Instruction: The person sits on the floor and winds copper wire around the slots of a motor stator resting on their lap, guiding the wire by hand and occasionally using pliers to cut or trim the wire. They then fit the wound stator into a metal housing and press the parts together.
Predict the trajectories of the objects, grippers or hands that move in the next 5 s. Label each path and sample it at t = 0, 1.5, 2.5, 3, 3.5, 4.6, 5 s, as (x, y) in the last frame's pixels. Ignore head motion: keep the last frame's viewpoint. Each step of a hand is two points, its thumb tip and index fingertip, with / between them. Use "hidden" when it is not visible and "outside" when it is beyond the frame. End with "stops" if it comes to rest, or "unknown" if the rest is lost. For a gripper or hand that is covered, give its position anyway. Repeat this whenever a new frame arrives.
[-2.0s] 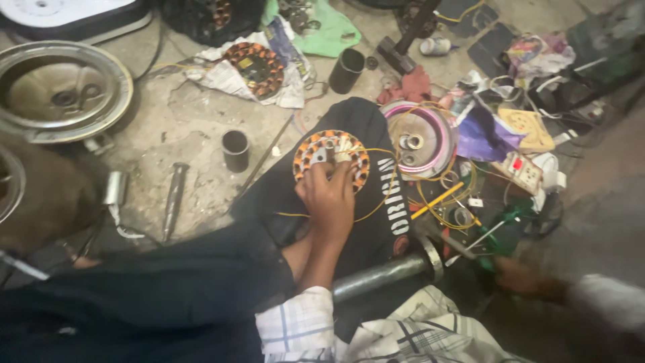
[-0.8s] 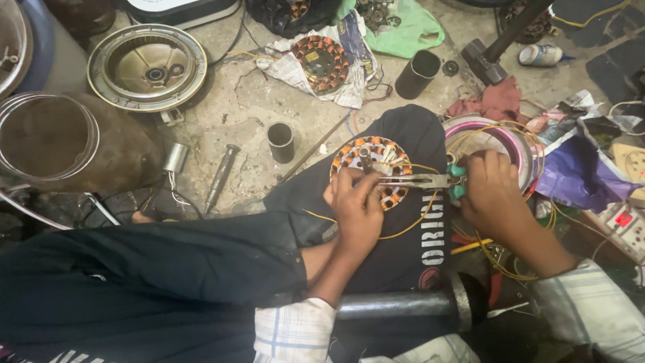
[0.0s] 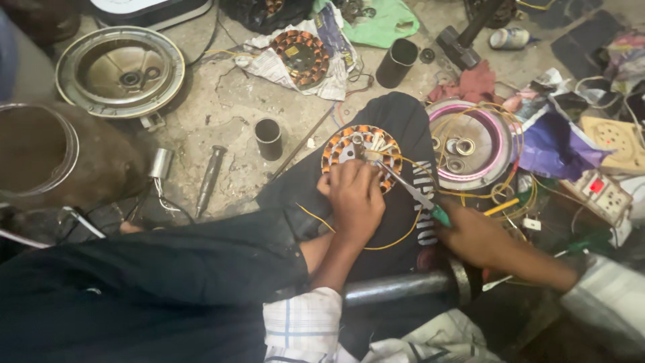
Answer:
green-handled long-nose pliers: (423, 201) (452, 170) (450, 161) (452, 160) (451, 156) (486, 195) (486, 249)
long yellow wire: (415, 220) (417, 211) (418, 208) (418, 207) (419, 205) (420, 206) (422, 200)
right hand: (437, 229)/(438, 205) (483, 185)/(476, 146) (483, 171)/(472, 136) (488, 163)/(474, 136) (492, 161)/(474, 130) (503, 219)/(481, 178) (459, 193)/(461, 181)

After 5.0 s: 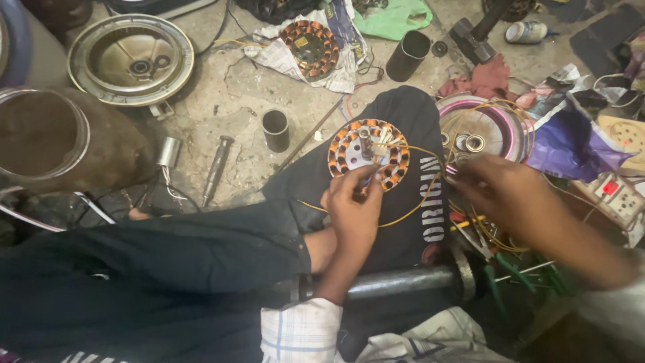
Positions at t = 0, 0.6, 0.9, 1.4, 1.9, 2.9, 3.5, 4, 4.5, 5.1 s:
long yellow wire: (424, 200) (413, 181) (401, 137) (411, 142) (424, 144) (418, 141) (413, 143) (413, 153) (425, 161) (437, 140)
left hand: (378, 179)/(374, 169) (379, 177)/(379, 167) (374, 171)/(374, 161) (380, 174)/(383, 167) (360, 174)/(369, 171) (371, 141)/(374, 134) (376, 139)/(384, 134) (378, 151)/(384, 144) (387, 163)/(402, 151) (404, 146)/(405, 135)
right hand: (462, 194)/(465, 182) (396, 167)/(385, 159) (391, 168)/(382, 156) (393, 167)/(386, 154) (406, 170)/(405, 150) (386, 171)/(387, 159) (387, 164)/(393, 155) (378, 170)/(386, 154) (376, 174)/(385, 159) (371, 169)/(382, 164)

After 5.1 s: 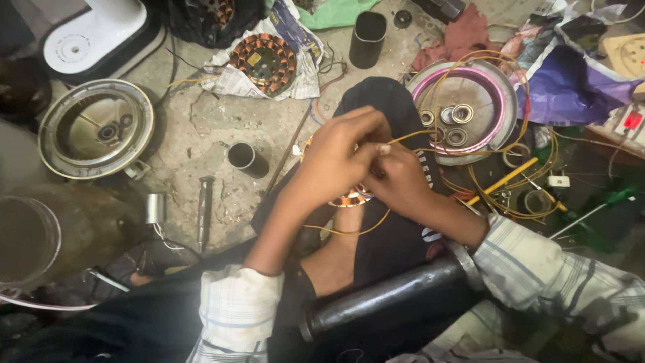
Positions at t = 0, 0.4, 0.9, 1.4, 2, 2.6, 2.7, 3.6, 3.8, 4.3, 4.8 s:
round stator with copper coils and white leads: (345, 169) (343, 171) (341, 170) (342, 170) (343, 172) (340, 179) (338, 179) (333, 179) (335, 176) (333, 173) (336, 178)
long yellow wire: (409, 135) (395, 122) (390, 127) (395, 126) (402, 136) (395, 140) (394, 138) (389, 134) (384, 128) (415, 169) (380, 173)
left hand: (376, 150)/(374, 138) (370, 139)/(365, 129) (357, 141)/(359, 130) (361, 143)/(361, 131) (368, 150)/(369, 137) (370, 152)/(367, 140) (368, 152)/(365, 138) (358, 148)/(356, 135) (351, 144)/(350, 133) (386, 172)/(390, 156) (334, 169)/(347, 151)
right hand: (358, 173)/(367, 164) (358, 171)/(360, 157) (364, 172)/(357, 155) (359, 169)/(365, 155) (347, 186)/(362, 157) (364, 174)/(379, 165) (362, 172)/(376, 160) (360, 173)/(363, 167) (361, 173)/(363, 167) (348, 173)/(354, 162) (353, 181)/(364, 163)

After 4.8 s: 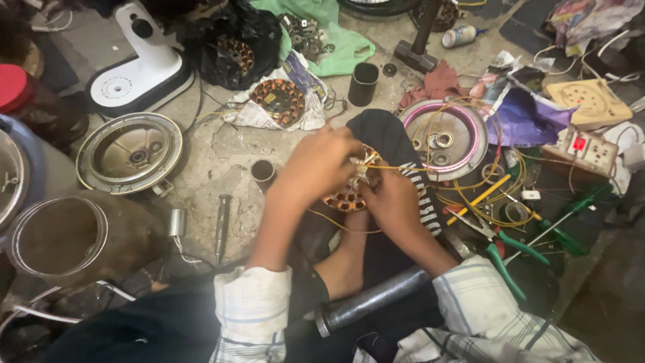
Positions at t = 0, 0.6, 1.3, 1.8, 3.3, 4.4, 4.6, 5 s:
round stator with copper coils and white leads: (349, 178) (353, 181) (353, 182) (353, 181) (353, 178) (366, 159) stops
long yellow wire: (388, 167) (401, 160) (401, 152) (392, 147) (397, 138) (417, 189) (419, 183) (416, 192)
left hand: (350, 166)/(360, 151) (370, 164)/(375, 158) (366, 156)/(376, 149) (361, 155)/(369, 145) (361, 152)/(364, 148) (351, 197)/(352, 189) (347, 196)/(347, 190) (353, 180)/(352, 174)
right hand: (361, 184)/(370, 169) (362, 179)/(365, 170) (365, 183)/(376, 173) (370, 170)/(373, 157) (361, 180)/(363, 170) (373, 179)/(379, 154) (372, 168)/(372, 159) (376, 180)/(373, 178)

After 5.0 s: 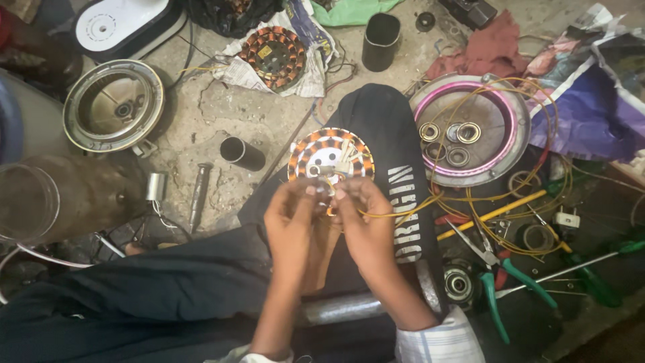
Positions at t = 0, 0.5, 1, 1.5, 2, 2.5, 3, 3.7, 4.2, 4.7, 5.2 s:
round stator with copper coils and white leads: (331, 167) (328, 167) (326, 170) (324, 169) (323, 169) (323, 171) (321, 171) (324, 171) (323, 174) (312, 163) (306, 163)
green-handled long-nose pliers: (491, 259) (491, 259) (491, 259) (491, 259) (491, 259) (491, 259) (491, 259) (491, 259) (481, 265) (513, 255) (555, 240)
long yellow wire: (383, 215) (374, 231) (375, 202) (369, 221) (366, 243) (365, 247) (361, 255) (344, 246) (344, 233) (349, 200) (344, 197)
left hand: (310, 190)/(314, 180) (300, 188)/(303, 168) (301, 192)/(301, 168) (324, 184)/(330, 184) (320, 194)/(331, 196) (325, 196)/(328, 201) (328, 205)/(331, 199) (298, 183)/(311, 192) (287, 158)/(298, 151) (260, 136)/(281, 132) (256, 134)/(279, 132)
right hand: (338, 193)/(335, 189) (330, 193)/(324, 168) (336, 192)/(328, 171) (329, 206)/(331, 182) (334, 187)/(345, 172) (337, 183)/(341, 178) (339, 183)/(339, 174) (323, 220)/(339, 175) (471, 266)/(495, 261) (466, 274)/(465, 248) (494, 251)/(489, 220)

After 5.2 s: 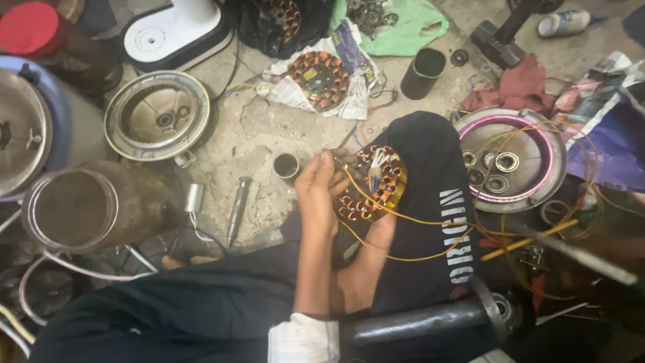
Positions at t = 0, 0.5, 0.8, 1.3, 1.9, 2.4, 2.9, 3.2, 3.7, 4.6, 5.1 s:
round stator with copper coils and white leads: (370, 184) (373, 183) (376, 180) (376, 180) (376, 179) (380, 180) (380, 181) (378, 186) (386, 182) (372, 195) (372, 194)
green-handled long-nose pliers: (605, 268) (414, 239) (395, 223) (393, 216) (391, 212) (402, 229) (433, 261) (467, 251) (467, 243) (493, 251) (493, 251)
long yellow wire: (408, 219) (422, 224) (423, 226) (439, 226) (440, 228) (436, 224) (423, 225) (416, 232) (418, 241) (384, 249) (386, 250)
left hand: (324, 153)/(342, 152) (329, 157)/(346, 157) (330, 157)/(347, 158) (329, 159)/(346, 159) (333, 159)/(348, 159) (338, 159)/(352, 158) (338, 160)/(354, 157) (332, 177)/(337, 168) (356, 186)/(360, 168) (358, 184)/(363, 175) (363, 187)/(375, 172)
right hand: (561, 277)/(545, 246) (450, 311)/(409, 278) (433, 268)/(384, 254) (428, 256)/(388, 254) (421, 244)/(388, 246) (427, 275)/(410, 265) (459, 294)/(429, 260) (487, 301)/(459, 243) (488, 258)/(479, 219) (383, 195)/(392, 184) (388, 199)/(391, 183)

